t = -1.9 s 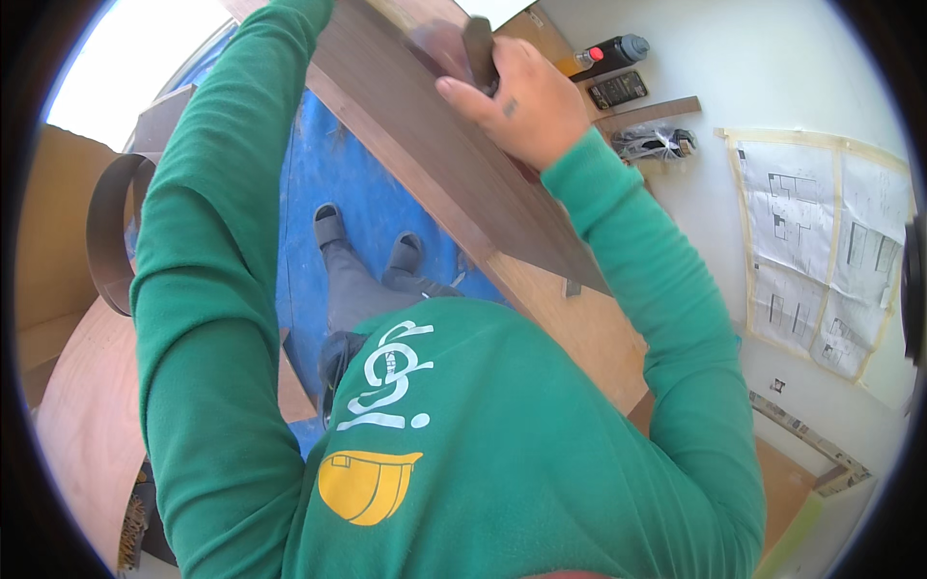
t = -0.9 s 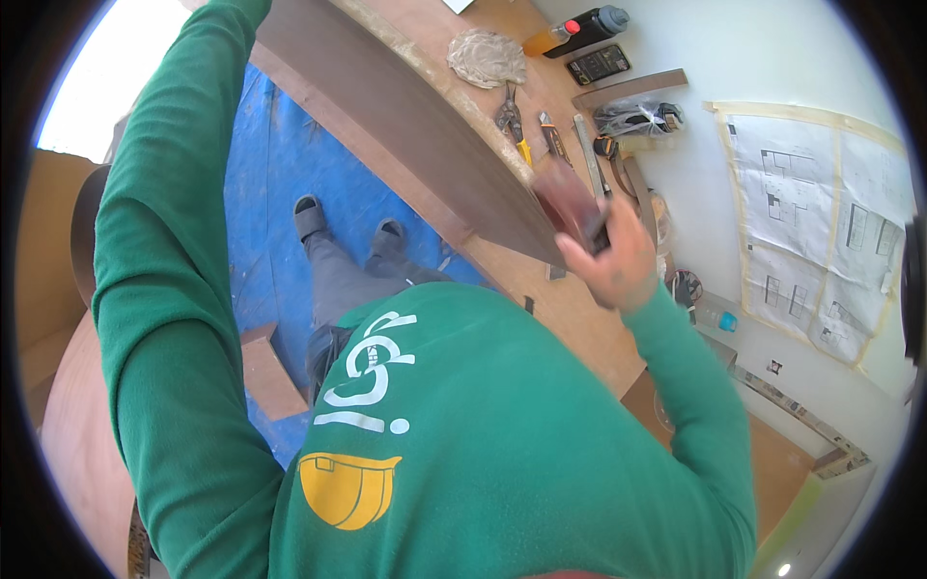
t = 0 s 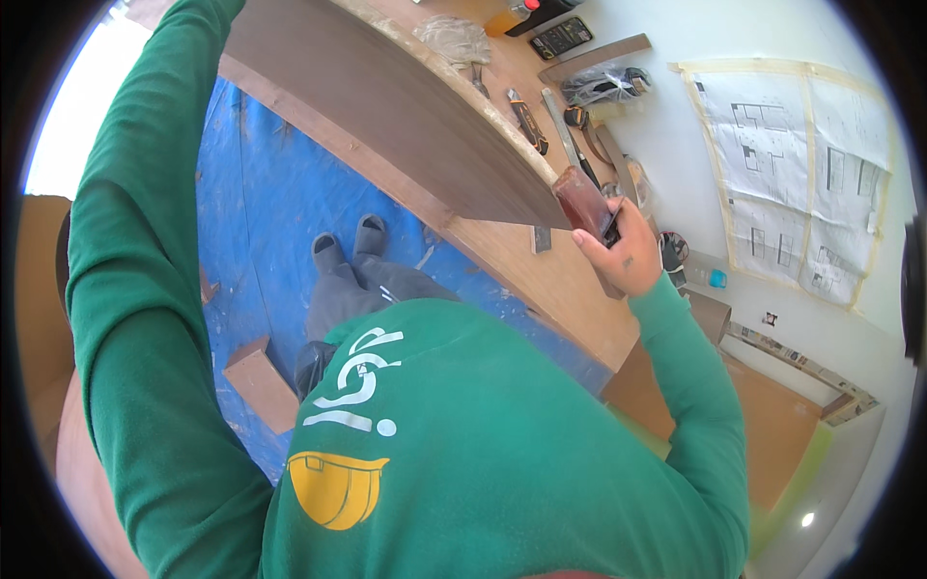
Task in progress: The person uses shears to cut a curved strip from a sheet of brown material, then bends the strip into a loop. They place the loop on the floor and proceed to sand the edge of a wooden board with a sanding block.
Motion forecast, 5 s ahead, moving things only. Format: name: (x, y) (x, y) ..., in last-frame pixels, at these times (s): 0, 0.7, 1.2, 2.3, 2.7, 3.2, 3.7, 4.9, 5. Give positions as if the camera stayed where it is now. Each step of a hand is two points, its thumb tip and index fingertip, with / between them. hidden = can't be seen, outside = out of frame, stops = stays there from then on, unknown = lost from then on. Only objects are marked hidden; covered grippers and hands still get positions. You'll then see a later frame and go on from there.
wooden hand plane: (591, 217) (517, 121) (569, 207) (544, 163) (519, 139) (573, 207) (538, 167) (561, 192) (562, 195)
brown laminated wooden board: (398, 109) (422, 140) (434, 139) (433, 142) (425, 145) (435, 141) (420, 147) stops
right hand: (577, 237)/(600, 212) (480, 140)/(522, 105) (548, 224)/(579, 200) (527, 185)/(557, 146) (496, 159)/(532, 127) (551, 216)/(577, 187) (518, 187)/(549, 151) (539, 209)/(563, 176) (541, 212)/(562, 177)

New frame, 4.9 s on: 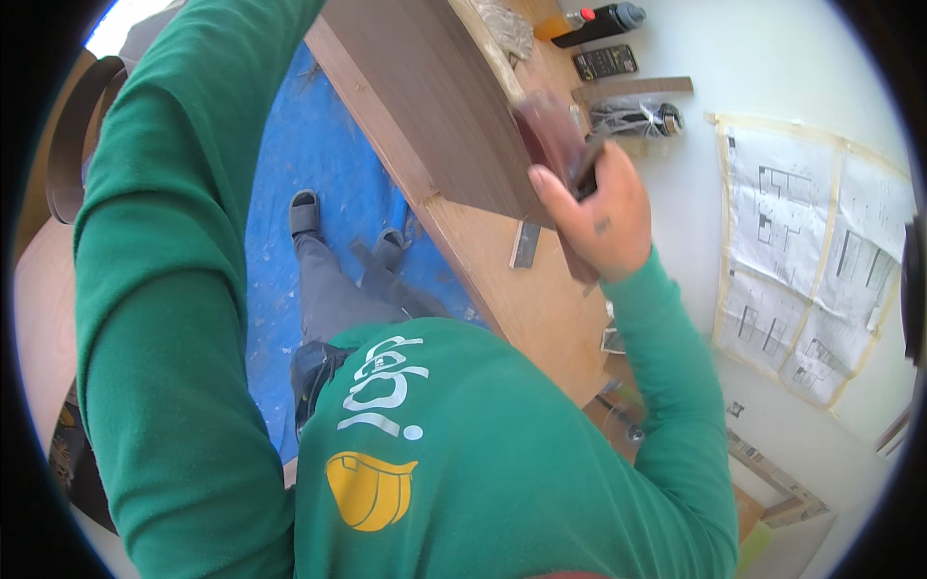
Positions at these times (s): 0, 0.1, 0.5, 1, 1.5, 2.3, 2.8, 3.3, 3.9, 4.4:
wooden hand plane: (562, 162) (563, 163) (503, 44) (506, 13) (622, 290) (610, 279) (614, 222) (606, 63) outside outside
brown laminated wooden board: (427, 94) (426, 91) (426, 93) (432, 96) (428, 90) (364, 53) (364, 44) (368, 35) (375, 27) (360, 36)
right hand: (533, 170)/(569, 148) (534, 172)/(568, 147) (477, 54)/(526, 34) (470, 41)/(526, 32) (609, 293)/(623, 279) (644, 266)/(603, 258) (616, 217)/(611, 201) (587, 97)/(628, 71) (458, 9)/outside (505, 0)/outside

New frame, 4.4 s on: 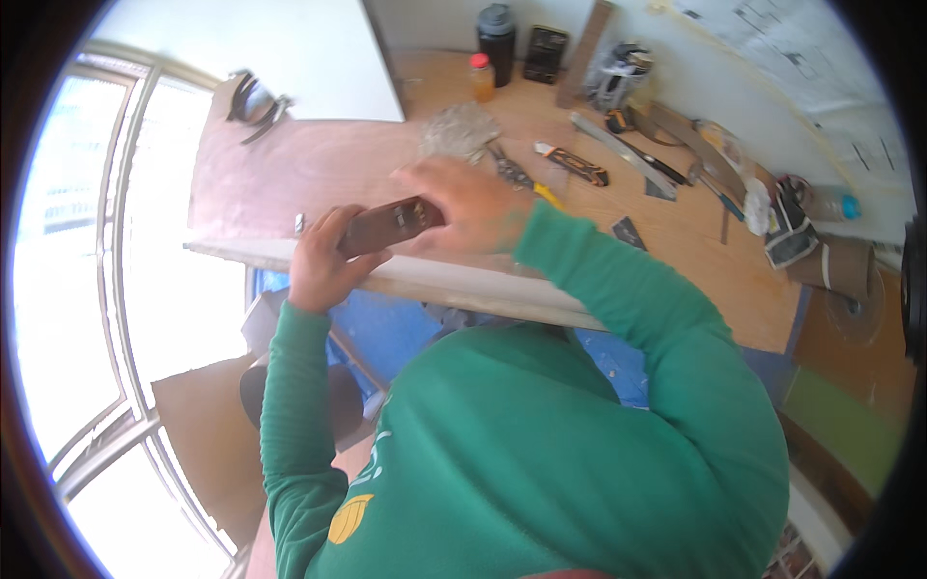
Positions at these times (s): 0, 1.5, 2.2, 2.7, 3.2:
wooden hand plane: (388, 226) (406, 200) (385, 188) (364, 201) (367, 212)
left hand: (381, 254)/(363, 211) (372, 229)/(310, 169) (393, 235)/(355, 171) (376, 237)/(360, 197) (361, 224)/(356, 216)
right hand: (421, 230)/(408, 184) (445, 163)/(447, 203) (408, 157)/(419, 192) (387, 174)/(400, 204) (372, 192)/(395, 221)

